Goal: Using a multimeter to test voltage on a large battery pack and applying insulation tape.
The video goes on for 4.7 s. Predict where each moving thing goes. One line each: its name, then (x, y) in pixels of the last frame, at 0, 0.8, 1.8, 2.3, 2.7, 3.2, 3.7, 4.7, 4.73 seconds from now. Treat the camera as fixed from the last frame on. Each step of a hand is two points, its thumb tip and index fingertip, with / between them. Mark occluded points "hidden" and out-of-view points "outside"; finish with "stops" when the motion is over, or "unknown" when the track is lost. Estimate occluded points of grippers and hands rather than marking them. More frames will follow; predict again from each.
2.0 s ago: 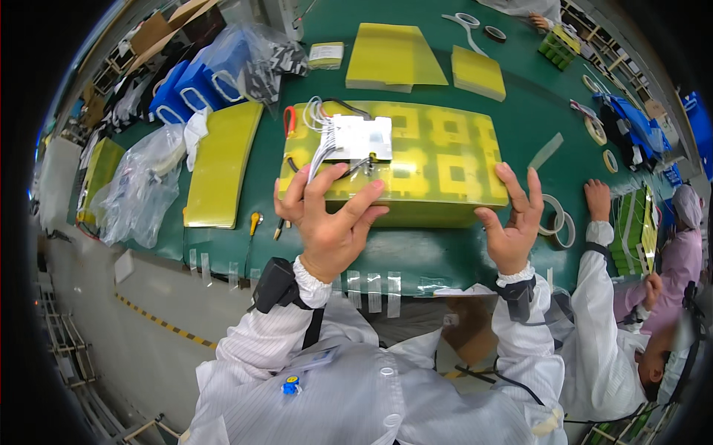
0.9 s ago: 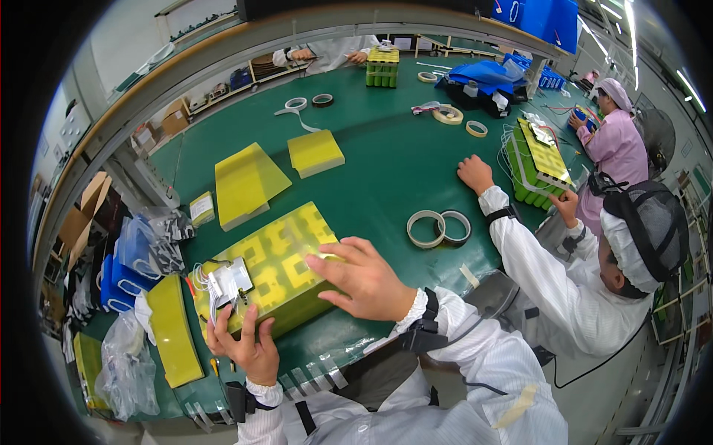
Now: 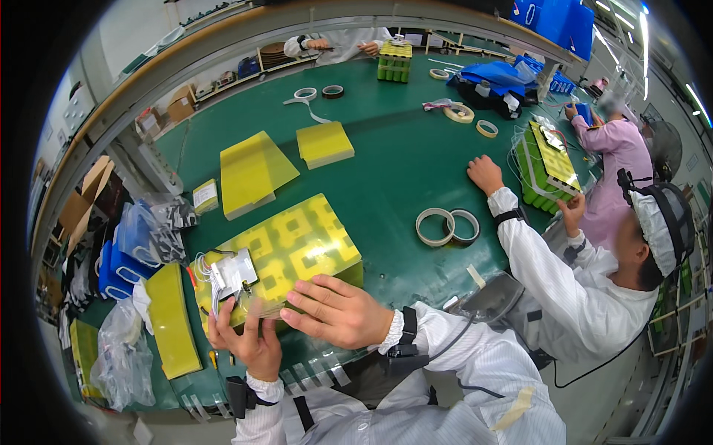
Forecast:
clear tape strip: (265, 308) (261, 315) (297, 296) (321, 285) (294, 305) (287, 302) (277, 297) hidden hidden
left hand: (266, 314)/(255, 302) (265, 315)/(253, 301) (257, 311)/(245, 298) (277, 311)/(264, 298) (283, 310)/(270, 297) (283, 310)/(270, 297) (283, 309)/(270, 296) (296, 297)/(281, 290) (295, 296)/(279, 289)
right hand: (310, 323)/(286, 311) (311, 329)/(281, 312) (303, 328)/(275, 310) (335, 290)/(336, 276) (296, 290)/(297, 278) (291, 294)/(289, 282) (289, 293)/(287, 281) (322, 279)/(307, 269) (322, 278)/(307, 267)

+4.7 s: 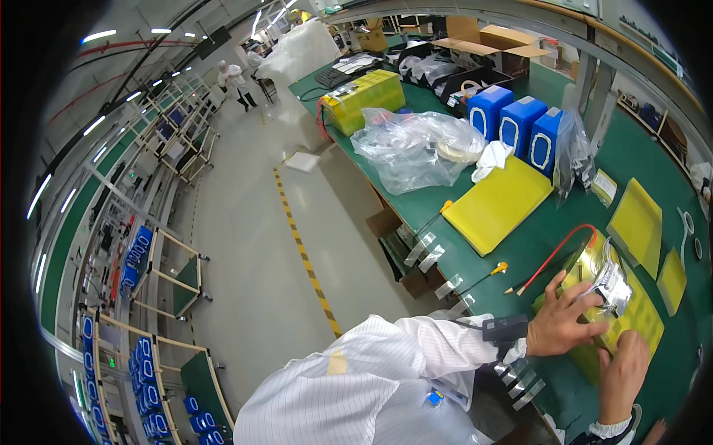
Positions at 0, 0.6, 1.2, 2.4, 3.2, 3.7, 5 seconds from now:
right hand: (606, 355)/(622, 345) (618, 347)/(625, 347) (618, 343)/(624, 333) (615, 333)/(622, 330) (607, 347)/(618, 343) (598, 347)/(613, 337) (597, 351)/(612, 335)

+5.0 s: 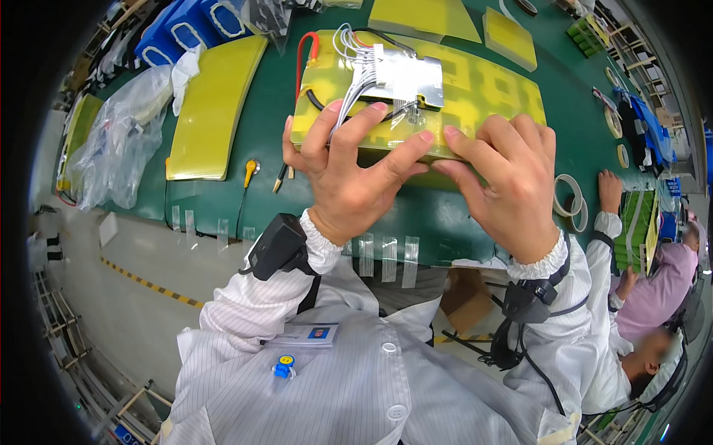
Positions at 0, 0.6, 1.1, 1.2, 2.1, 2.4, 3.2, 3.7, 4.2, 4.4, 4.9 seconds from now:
left hand: (417, 167)/(426, 143) (407, 160)/(419, 133) (414, 166)/(426, 140) (388, 162)/(404, 131) (305, 147)/(270, 114) (324, 156)/(314, 107) (341, 154)/(323, 105) (330, 155)/(317, 105) (311, 273)/(315, 263) (308, 289)/(311, 282) (237, 262)/(236, 247)
right hand: (451, 168)/(456, 138) (448, 164)/(464, 134) (506, 173)/(531, 153) (529, 180)/(555, 167) (507, 174)/(517, 163) (487, 172)/(507, 149) (453, 164)/(460, 135) (461, 171)/(467, 137) (345, 289)/(342, 274) (335, 284)/(331, 266) (267, 264)/(264, 258)

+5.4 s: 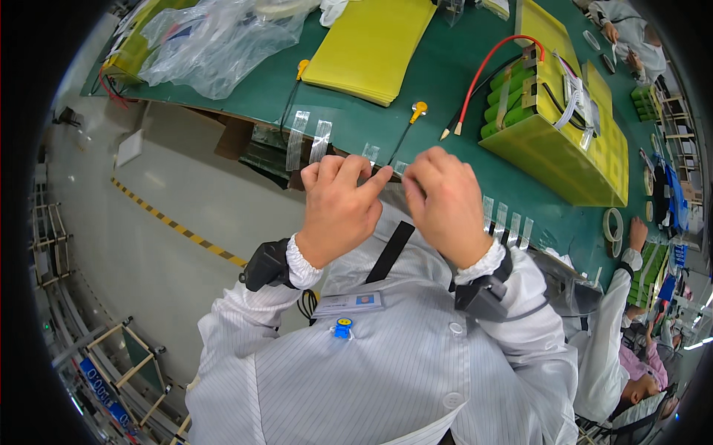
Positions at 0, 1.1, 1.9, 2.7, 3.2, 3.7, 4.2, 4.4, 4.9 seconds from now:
clear tape strip: (401, 171) (420, 154) (512, 205) (534, 224) (589, 213) (610, 167) (573, 153) (550, 138) (545, 131)
left hand: (365, 195)/(389, 173) (363, 193)/(384, 175) (488, 212)/(487, 214) (503, 233)/(510, 220) (490, 208)/(491, 180) (515, 128)/(529, 94) (516, 121)/(529, 98) (516, 122)/(532, 101) (514, 124)/(535, 99)
right hand: (409, 183)/(414, 180) (436, 154)/(443, 150) (504, 245)/(519, 227) (554, 214)/(557, 200) (579, 218)/(591, 214) (623, 178)/(631, 174) (587, 148)/(592, 143) (560, 138)/(567, 131) (557, 133)/(561, 128)

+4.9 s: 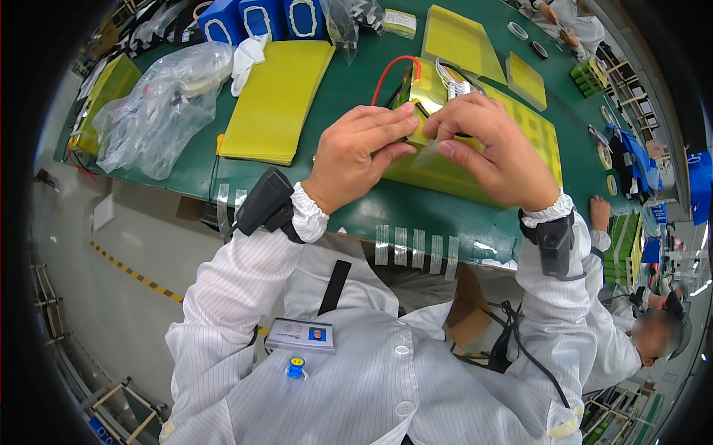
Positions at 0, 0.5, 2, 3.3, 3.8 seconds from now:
clear tape strip: (427, 152) (423, 147) (432, 147) (428, 137) (438, 148)
left hand: (406, 150)/(418, 120) (400, 153)/(419, 120) (399, 154)/(419, 122) (416, 159)/(412, 123) (410, 157)/(425, 137)
right hand: (444, 148)/(449, 142) (441, 144)/(443, 138) (432, 143)/(447, 134) (432, 127)/(446, 124) (461, 129)/(474, 122)

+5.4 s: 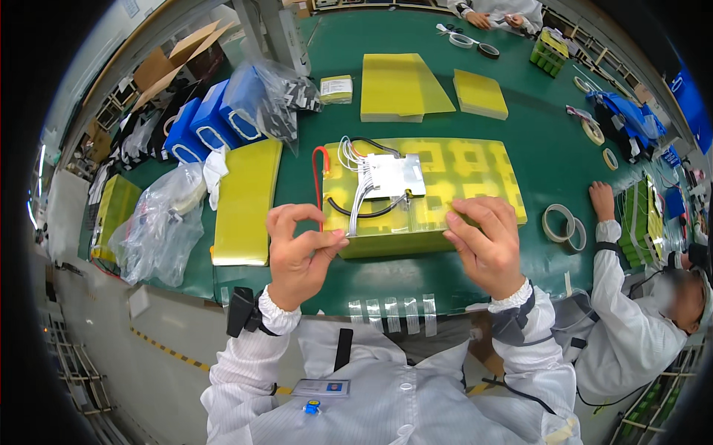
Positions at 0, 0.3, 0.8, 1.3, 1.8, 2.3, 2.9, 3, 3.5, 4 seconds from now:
left hand: (340, 242)/(341, 233) (336, 246)/(333, 229) (328, 251)/(326, 231) (324, 255)/(323, 231) (329, 256)/(327, 233) (328, 258)/(328, 234) (331, 259)/(331, 235) stops
right hand: (451, 234)/(454, 217) (467, 235)/(472, 219) (464, 241)/(469, 223) (464, 242)/(468, 226) (448, 250)/(445, 222) (430, 231)/(425, 211) (431, 236)/(419, 211) (431, 236)/(419, 213) (431, 243)/(414, 210) (432, 242)/(413, 210)

